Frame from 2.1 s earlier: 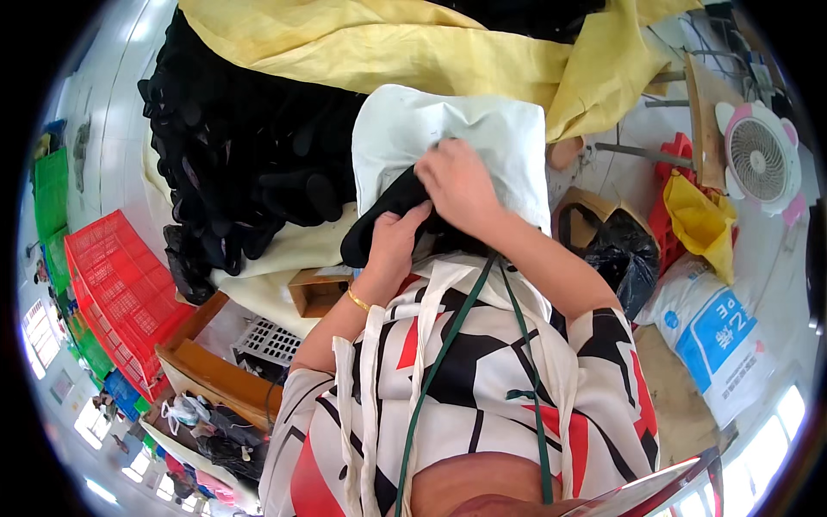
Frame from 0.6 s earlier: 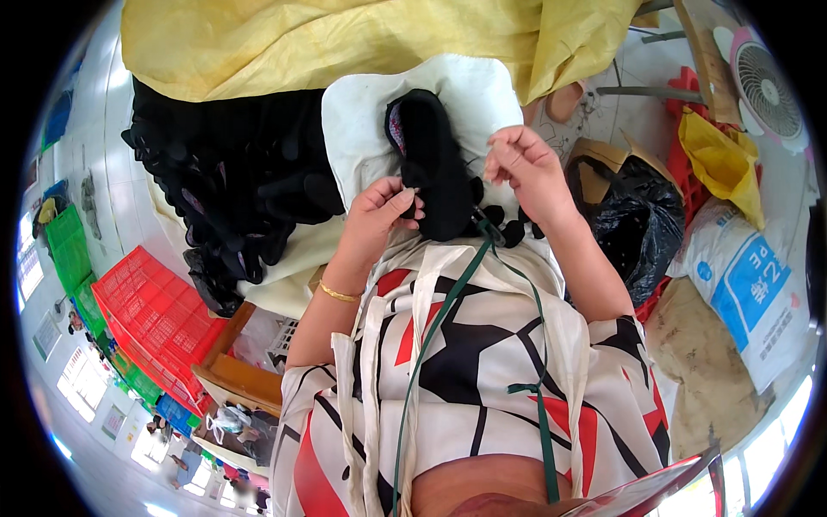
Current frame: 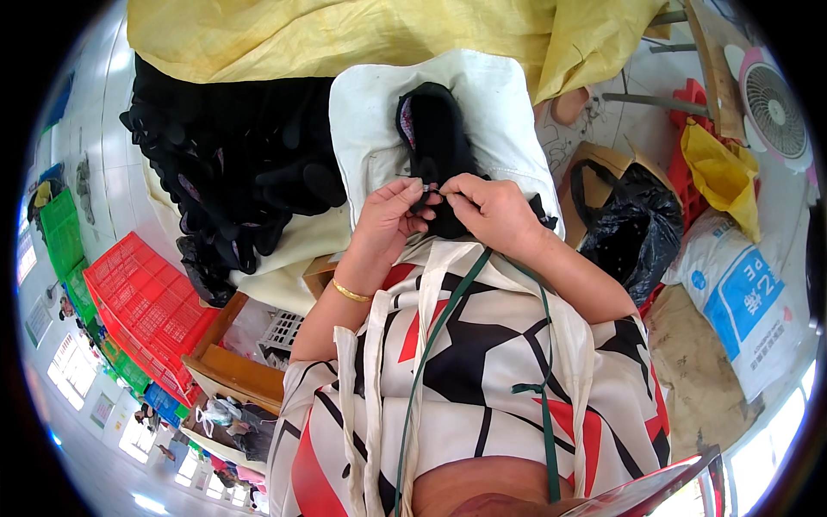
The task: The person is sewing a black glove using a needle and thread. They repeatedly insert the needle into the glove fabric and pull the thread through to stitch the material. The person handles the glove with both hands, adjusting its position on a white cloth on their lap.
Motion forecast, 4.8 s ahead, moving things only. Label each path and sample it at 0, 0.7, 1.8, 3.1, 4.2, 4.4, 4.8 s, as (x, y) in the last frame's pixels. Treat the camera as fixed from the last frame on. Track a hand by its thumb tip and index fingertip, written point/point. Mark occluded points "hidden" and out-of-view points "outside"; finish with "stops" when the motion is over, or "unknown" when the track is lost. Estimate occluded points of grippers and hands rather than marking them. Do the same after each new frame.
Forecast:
sewing needle with thread: (437, 191) (452, 195) hidden (456, 196) (436, 210) stops
small black bow with silver bead: (429, 189) (444, 200) (441, 195) (441, 223) stops
left hand: (415, 182)/(428, 186) (431, 196)/(434, 190) (436, 196)/(440, 196) (435, 233)/(434, 220) (423, 236)/(429, 223) stops
right hand: (456, 196)/(451, 193) (456, 202)/(457, 208) (444, 195)/(438, 181) (468, 181)/(465, 196) (455, 215)/(449, 206) (455, 214)/(450, 206) (444, 211)/(443, 206)

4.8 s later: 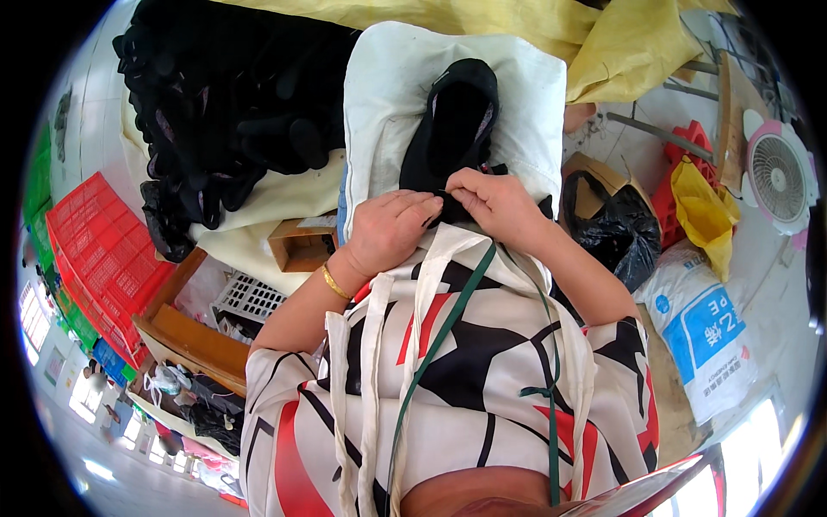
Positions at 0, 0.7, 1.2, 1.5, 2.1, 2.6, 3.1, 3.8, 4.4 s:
sewing needle with thread: (442, 191) (457, 159) (470, 133) (478, 115) (438, 198) (435, 199) (433, 196) hidden hidden
small black bow with silver bead: (445, 204) hidden hidden hidden (429, 199) (428, 199) (430, 202) hidden hidden
left hand: (432, 214)/(436, 204) (427, 220)/(444, 204) (421, 209)/(430, 198) (429, 209)/(432, 201) (424, 206)/(418, 195) (423, 206)/(418, 196) (426, 213)/(428, 200) (414, 210)/(425, 197) (426, 212)/(426, 198)
right hand: (456, 195)/(454, 188) (442, 187)/(436, 179) (442, 126)/(439, 142) (482, 132)/(472, 135) (457, 206)/(456, 203) (456, 210)/(453, 204) (444, 194)/(449, 186) (414, 171)/(427, 171) (414, 131)/(422, 154)

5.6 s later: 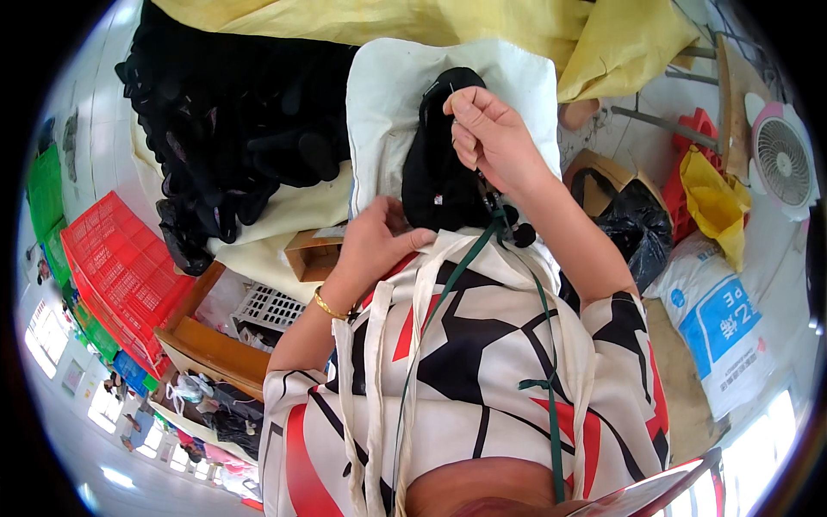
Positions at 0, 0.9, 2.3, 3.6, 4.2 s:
black cloth shoe: (438, 155) (412, 170) (412, 169) (403, 174) (401, 175)
sewing needle with thread: (452, 93) hidden hidden (403, 145) (394, 149)
small black bow with silver bead: (438, 200) (396, 124) hidden (387, 150) (387, 150)
left hand: (429, 230)/(402, 220) (353, 106)/(332, 116) (409, 125)/(370, 127) (372, 139)/(372, 146) (373, 139)/(373, 146)
right hand: (457, 98)/(447, 112) (425, 147)/(448, 144) (416, 185)/(440, 187) (420, 155)/(416, 160) (411, 154)/(412, 152)

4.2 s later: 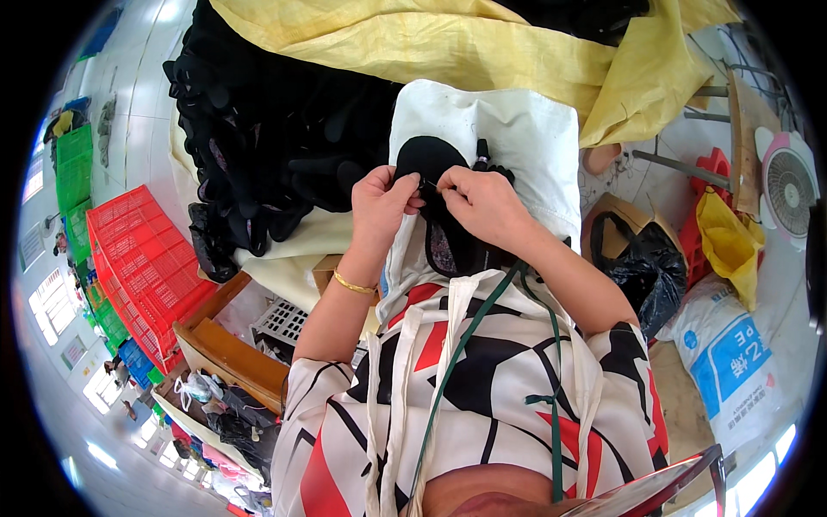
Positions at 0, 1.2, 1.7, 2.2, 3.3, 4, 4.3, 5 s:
black cloth shoe: (437, 209) (438, 208) (456, 216) (457, 212) (464, 254) (483, 252) (483, 249) (473, 245)
sewing needle with thread: (433, 185) hidden hidden hidden hidden (491, 219) hidden hidden
left hand: (414, 174)/(414, 180) (416, 170)/(419, 179) (424, 169)/(423, 176) (426, 169)/(422, 177) (466, 221)/(486, 205) (480, 224)/(470, 219) (479, 216)/(472, 209) (474, 214)/(469, 215)
right hand: (448, 191)/(449, 189) (439, 175)/(441, 166) (427, 131)/(433, 131) (501, 112)/(499, 118) (516, 226)/(530, 230) (505, 225)/(507, 221) (500, 215)/(499, 212) (509, 196)/(510, 196)

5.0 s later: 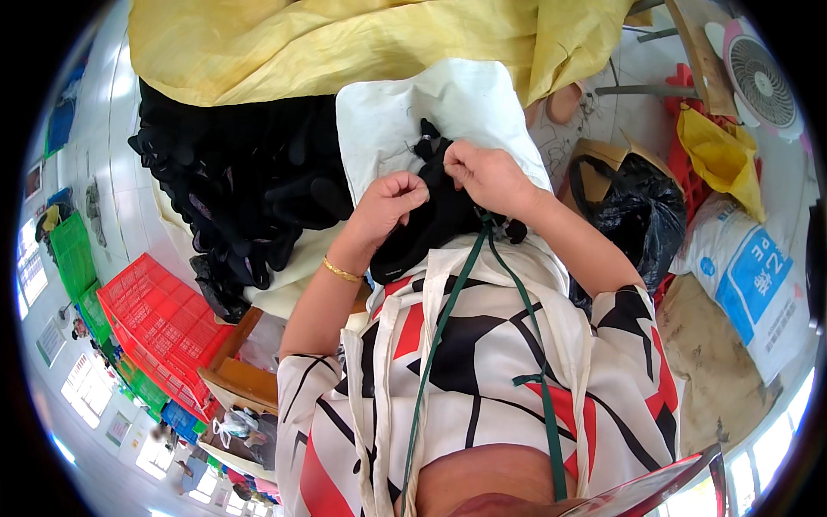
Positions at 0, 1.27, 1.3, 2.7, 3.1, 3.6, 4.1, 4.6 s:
black cloth shoe: (424, 222) (430, 205) (428, 205) (425, 190) (425, 190) (425, 190) (431, 203) (376, 200)
sewing needle with thread: hidden (489, 247) (488, 246) (440, 196) (431, 189) (466, 164) (497, 143) (461, 149)
small black bow with silver bead: hidden hidden hidden (430, 185) (431, 186) (433, 187) (434, 188) (383, 194)
small thread scissors: (483, 213) (485, 223) (487, 220) (466, 210) (471, 213) (477, 217) (483, 221) hidden
left hand: (425, 192)/(421, 195) (470, 258)/(468, 252) (469, 258)/(467, 252) (423, 213)/(436, 220) (444, 211)/(453, 223) (443, 211)/(446, 220) (439, 226)/(428, 219) (399, 202)/(391, 206)
right hand: (454, 165)/(456, 165) (481, 213)/(495, 206) (486, 211)/(498, 203) (467, 221)/(479, 208) (443, 192)/(433, 197) (438, 189)/(426, 193) (488, 145)/(489, 141) (410, 173)/(439, 172)

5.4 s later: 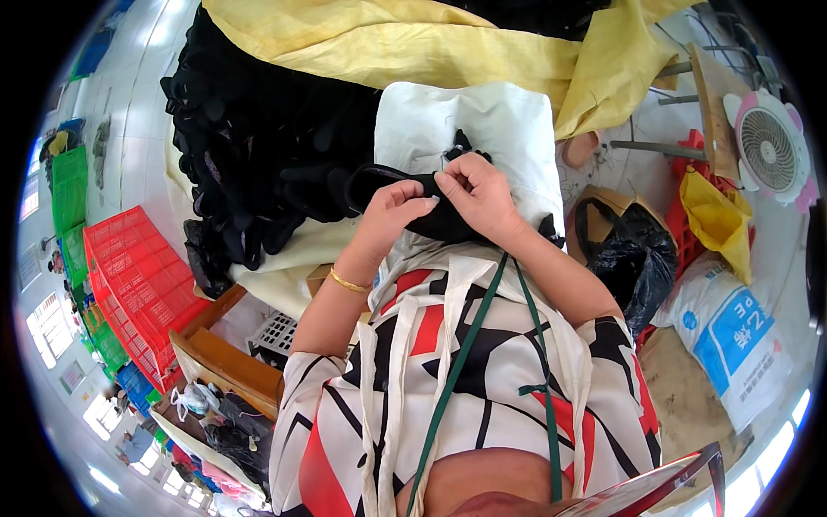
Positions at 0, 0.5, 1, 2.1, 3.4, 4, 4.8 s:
black cloth shoe: (426, 207) (431, 207) (431, 191) hidden hidden hidden hidden
sewing needle with thread: (443, 162) (446, 155) hidden (431, 126) (432, 143) (420, 145) (352, 203)
left hand: (431, 205)/(424, 208) (437, 199)/(428, 205) (413, 184)/(415, 187) (374, 226)/(376, 232) (388, 236)/(389, 241) (360, 226)/(365, 227) (302, 209)/(304, 207)
right hand: (442, 178)/(450, 178) (444, 174)/(451, 172) (453, 161)/(452, 159) (442, 127)/(438, 130) (427, 191)/(416, 182) (413, 191)/(404, 179) (370, 194)/(372, 204)

